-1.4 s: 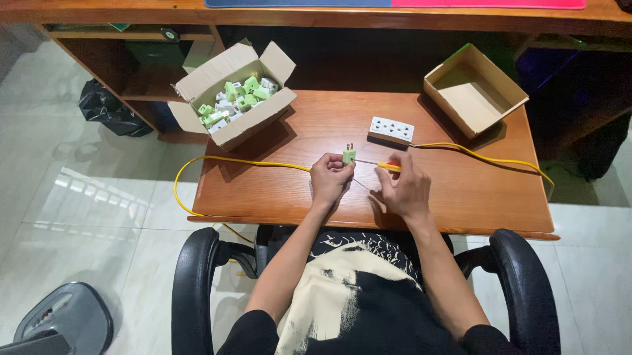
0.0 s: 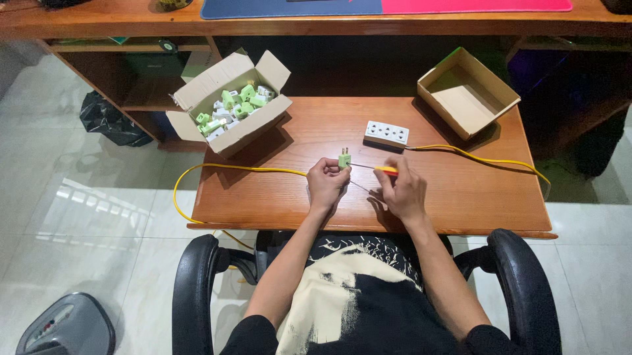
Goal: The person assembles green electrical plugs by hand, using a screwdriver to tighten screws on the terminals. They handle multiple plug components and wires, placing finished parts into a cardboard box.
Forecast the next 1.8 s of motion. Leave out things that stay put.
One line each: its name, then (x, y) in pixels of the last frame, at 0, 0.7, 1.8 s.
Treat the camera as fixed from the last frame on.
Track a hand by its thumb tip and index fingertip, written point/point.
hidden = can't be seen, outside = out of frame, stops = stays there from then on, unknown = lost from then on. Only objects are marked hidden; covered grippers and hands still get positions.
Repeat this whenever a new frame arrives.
green electrical plug: (345, 160) (345, 162) (310, 151)
yellow and red screwdriver: (383, 169) (384, 172) (339, 135)
yellow electrical cable: (210, 165) (210, 164) (193, 167)
left hand: (349, 168)/(341, 162) (349, 169)/(342, 162) (313, 158)/(302, 138)
right hand: (374, 171)/(387, 165) (375, 169)/(388, 169) (335, 142)/(337, 136)

